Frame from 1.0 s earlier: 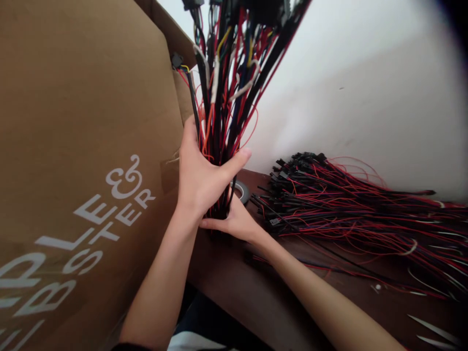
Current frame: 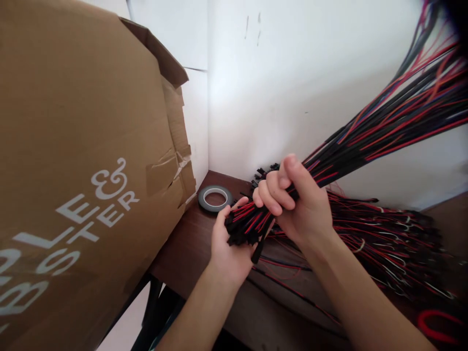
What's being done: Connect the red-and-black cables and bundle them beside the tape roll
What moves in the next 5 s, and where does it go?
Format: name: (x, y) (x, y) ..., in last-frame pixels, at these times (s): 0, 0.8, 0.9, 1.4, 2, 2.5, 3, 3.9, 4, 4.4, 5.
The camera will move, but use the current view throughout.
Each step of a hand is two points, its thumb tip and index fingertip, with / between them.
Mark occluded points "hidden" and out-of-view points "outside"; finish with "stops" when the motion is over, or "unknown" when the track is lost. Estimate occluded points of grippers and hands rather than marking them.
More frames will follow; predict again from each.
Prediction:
thick bundle of red-and-black cables: (340, 154) (231, 145) (226, 144) (226, 150) (230, 150) (252, 160) (306, 172) (304, 194) (304, 194) (307, 186) (300, 178)
left hand: (232, 204)/(244, 198) (216, 217)/(212, 211) (217, 215)/(212, 209) (227, 240)/(209, 195) (226, 231)/(216, 210) (231, 234)/(218, 206) (246, 224)/(248, 190) (243, 229)/(236, 201) (244, 231)/(236, 203) (278, 302)/(247, 205) (246, 218)/(251, 216)
right hand: (287, 148)/(286, 186) (180, 173)/(189, 162) (182, 157)/(191, 153) (185, 155)/(199, 156) (191, 158)/(203, 151) (213, 174)/(219, 199) (307, 141)/(294, 171) (328, 161)/(322, 174) (327, 159)/(323, 183) (313, 148)/(304, 184) (285, 153)/(276, 164)

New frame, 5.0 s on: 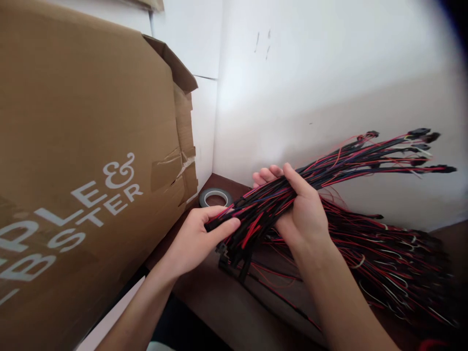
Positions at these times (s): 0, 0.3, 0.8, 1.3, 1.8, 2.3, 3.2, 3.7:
thick bundle of red-and-black cables: (296, 185) (287, 188) (286, 189) (287, 190) (298, 189) (295, 190) (203, 207) (201, 211)
left hand: (242, 219)/(247, 218) (235, 208)/(241, 211) (233, 215)/(245, 212) (227, 213)/(235, 208) (193, 201)/(211, 193) (194, 205)/(210, 196) (198, 218)/(193, 218) (197, 196)/(197, 202)
right hand: (284, 160)/(275, 170) (276, 165)/(270, 167) (280, 167)/(282, 164) (290, 165)/(294, 165) (289, 163)/(292, 168) (280, 165)/(279, 170) (209, 230)/(209, 235) (219, 200)/(212, 202)

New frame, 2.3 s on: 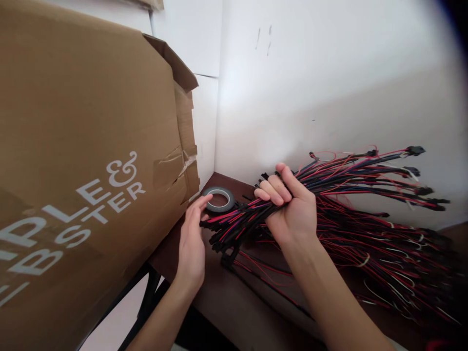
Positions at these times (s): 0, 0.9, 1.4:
thick bundle of red-and-black cables: (296, 187) (205, 205) (203, 208)
left hand: (196, 203)/(211, 194) (200, 216)/(195, 216) (198, 194)/(199, 200)
right hand: (281, 162)/(281, 167) (211, 228)/(211, 232) (220, 198)/(213, 200)

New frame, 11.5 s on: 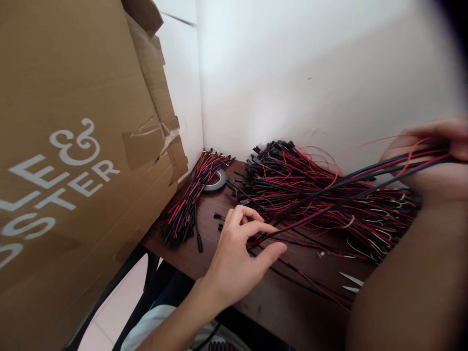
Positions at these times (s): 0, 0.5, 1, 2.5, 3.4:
small bunch of red-and-black cables: (366, 181) (356, 186) (354, 181) (358, 179) (362, 184)
left hand: (279, 244)/(281, 236) (271, 244)/(281, 242) (272, 242)/(277, 246) (254, 204)/(279, 209) (337, 227)/(301, 237)

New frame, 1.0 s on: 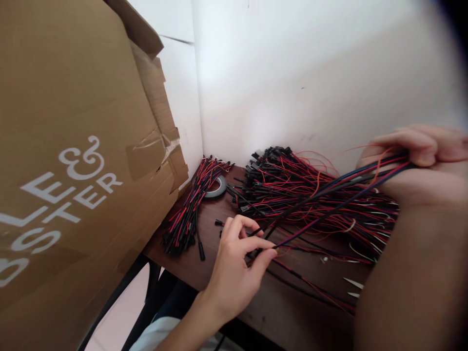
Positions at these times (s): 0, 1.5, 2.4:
left hand: (274, 249)/(280, 253) (255, 212)/(280, 217) (336, 234)/(303, 244)

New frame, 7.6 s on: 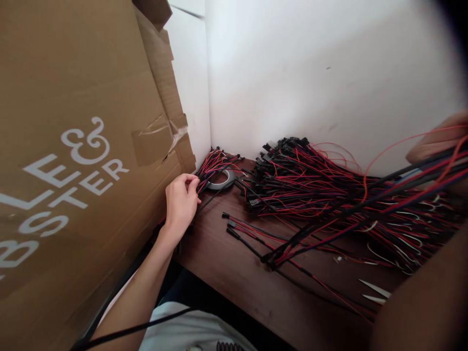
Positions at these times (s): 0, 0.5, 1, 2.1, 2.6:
small bunch of red-and-black cables: hidden hidden (384, 179) (359, 176) (353, 144)
single red-and-black cable with connectors: (195, 185) (187, 160) (176, 140) (309, 197) (281, 130)
left hand: (196, 178)/(199, 182) (193, 160)/(188, 164) (183, 148)/(174, 157) (312, 200)/(335, 200) (252, 155)/(257, 150)

